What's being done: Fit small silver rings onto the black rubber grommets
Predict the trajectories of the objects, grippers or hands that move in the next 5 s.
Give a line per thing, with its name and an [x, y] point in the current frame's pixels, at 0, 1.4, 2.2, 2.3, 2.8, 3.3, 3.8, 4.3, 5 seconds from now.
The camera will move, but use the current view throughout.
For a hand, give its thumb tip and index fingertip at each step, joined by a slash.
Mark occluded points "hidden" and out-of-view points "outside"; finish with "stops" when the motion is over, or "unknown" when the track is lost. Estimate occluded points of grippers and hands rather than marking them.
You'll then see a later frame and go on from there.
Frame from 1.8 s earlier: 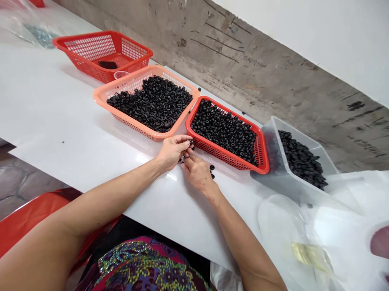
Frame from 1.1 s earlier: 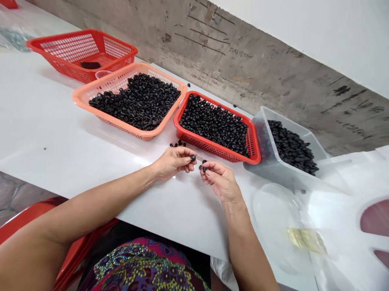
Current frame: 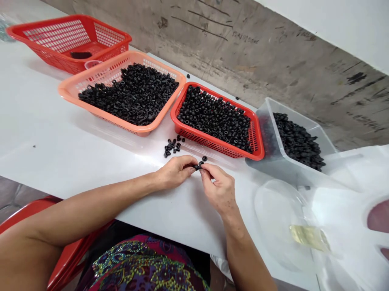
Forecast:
black grommet piece: [196, 167] [199, 174] [206, 166] [243, 155] hidden hidden hidden hidden hidden
round black grommet cap: [200, 168] [200, 174] [207, 167] [244, 156] hidden hidden hidden hidden hidden
black grommet piece: hidden hidden hidden hidden hidden hidden [186, 144] [176, 134] [178, 135]
left hand: [194, 170]/[199, 169] [196, 174]/[205, 175] [199, 174]/[203, 152] [195, 164]/[196, 145] [180, 139]/[181, 132] [183, 143]/[187, 138] [190, 147]/[190, 143] [179, 138]/[180, 128] [179, 137]/[182, 131]
right hand: [203, 171]/[198, 168] [201, 179]/[193, 169] [209, 170]/[204, 158] [242, 157]/[241, 144] [238, 148]/[236, 145] [204, 154]/[205, 158] [192, 149]/[193, 149] [195, 158]/[187, 159] [185, 156]/[177, 153]

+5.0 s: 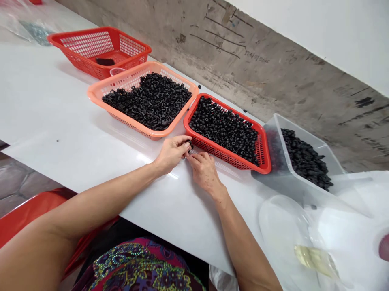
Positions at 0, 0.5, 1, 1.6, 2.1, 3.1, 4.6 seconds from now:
black grommet piece: [190, 143] [191, 146] [192, 150] [198, 161] [200, 164] [200, 161] [199, 169]
round black grommet cap: hidden hidden hidden hidden hidden [206, 162] [201, 170]
left hand: [190, 145]/[193, 139] [191, 148]/[193, 143] [194, 153]/[196, 148] [197, 163]/[201, 161] [199, 166]/[202, 165] [201, 165]/[202, 160] [195, 170]/[200, 172]
right hand: [193, 163]/[185, 160] [208, 162]/[197, 162] [201, 166]/[197, 169] [203, 162]/[200, 161] [207, 161]/[203, 159] [208, 162]/[207, 161] [202, 170]/[201, 174]

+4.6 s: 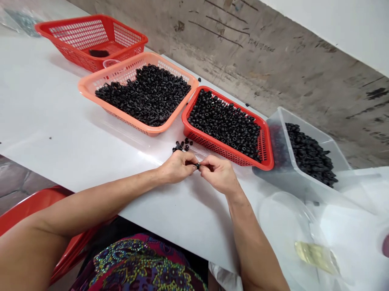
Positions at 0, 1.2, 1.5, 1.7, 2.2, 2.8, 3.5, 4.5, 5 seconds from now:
black grommet piece: [198, 166] [198, 164] [197, 161] [197, 161] [198, 160] [199, 166] [197, 165] [195, 166] [251, 148]
round black grommet cap: [200, 167] [200, 164] [199, 161] [199, 161] [201, 161] [200, 167] [199, 166] [197, 166] [254, 148]
left hand: [194, 167]/[199, 168] [198, 164]/[202, 164] [196, 164]/[201, 164] [197, 165]/[202, 163] [198, 163]/[202, 160] [195, 167]/[200, 170] [194, 167]/[201, 169] [205, 170]/[207, 164] [202, 166]/[201, 144]
right hand: [201, 167]/[200, 171] [200, 169]/[196, 161] [200, 164]/[201, 161] [202, 163]/[201, 160] [204, 162]/[203, 161] [203, 168]/[202, 169] [200, 167]/[201, 168] [194, 170]/[188, 166] [254, 151]/[253, 137]

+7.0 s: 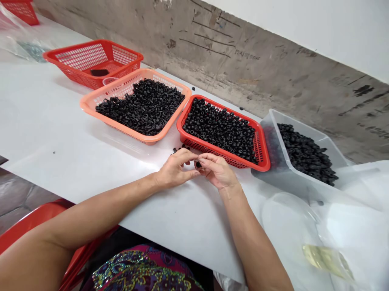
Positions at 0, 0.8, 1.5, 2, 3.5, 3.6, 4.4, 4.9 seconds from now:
black grommet piece: hidden [192, 162] [197, 164] [197, 165] [199, 180] stops
round black grommet cap: [198, 164] hidden hidden hidden [209, 174] [208, 177] [203, 181] [202, 183]
left hand: [200, 171]/[201, 159] [197, 168]/[195, 158] [201, 169]/[202, 163] [201, 169]/[204, 164] [204, 183]/[201, 180] [204, 183]/[201, 180] [201, 184]/[202, 180] [197, 184]/[201, 185]
right hand: [199, 160]/[198, 160] [203, 160]/[202, 157] [202, 165]/[203, 166] [198, 166]/[204, 166] [207, 174]/[210, 174] [209, 177]/[211, 176] [208, 183]/[202, 180] [205, 185]/[200, 185]

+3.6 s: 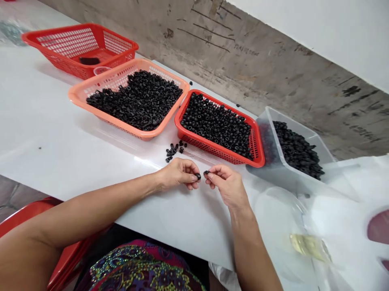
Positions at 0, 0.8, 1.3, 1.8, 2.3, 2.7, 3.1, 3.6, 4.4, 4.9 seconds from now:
black grommet piece: [198, 176] [198, 176] [198, 177] [195, 178] [201, 183] [202, 179] [200, 178] [253, 160] hidden hidden
round black grommet cap: [206, 173] [202, 177] [201, 179] [197, 179] [203, 184] [204, 180] [201, 178] [255, 160] hidden hidden
left hand: [203, 179]/[199, 176] [199, 180]/[200, 176] [196, 180]/[199, 181] [193, 180]/[197, 182] [200, 184]/[205, 186] [204, 184]/[212, 173] [201, 186]/[212, 170] [200, 181]/[205, 157] [190, 153]/[190, 143] [186, 146]/[186, 138]
right hand: [207, 173]/[209, 172] [206, 179]/[200, 176] [204, 181]/[199, 181] [202, 182]/[196, 185] [203, 189]/[198, 178] [204, 184]/[197, 175] [200, 181]/[195, 183] [249, 162]/[252, 148] [226, 140]/[226, 129] [214, 138]/[215, 130]

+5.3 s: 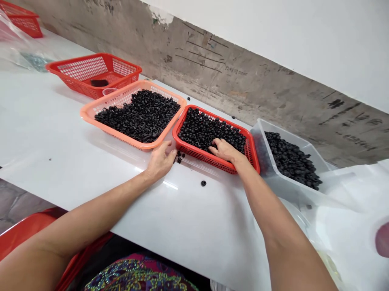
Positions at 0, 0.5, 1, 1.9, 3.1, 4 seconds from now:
handful of black grommet caps: hidden hidden [215, 146] [216, 181] [222, 176] [217, 179]
left hand: [175, 151]/[174, 143] [181, 164]/[179, 152] [180, 163]/[179, 151] [178, 164]/[176, 156] [181, 159]/[179, 152] [170, 162]/[169, 154]
right hand: [209, 148]/[211, 144] [209, 148]/[207, 141] [211, 146]/[212, 149] [214, 177]/[214, 178] [215, 171]/[215, 170] [220, 172]/[217, 166]

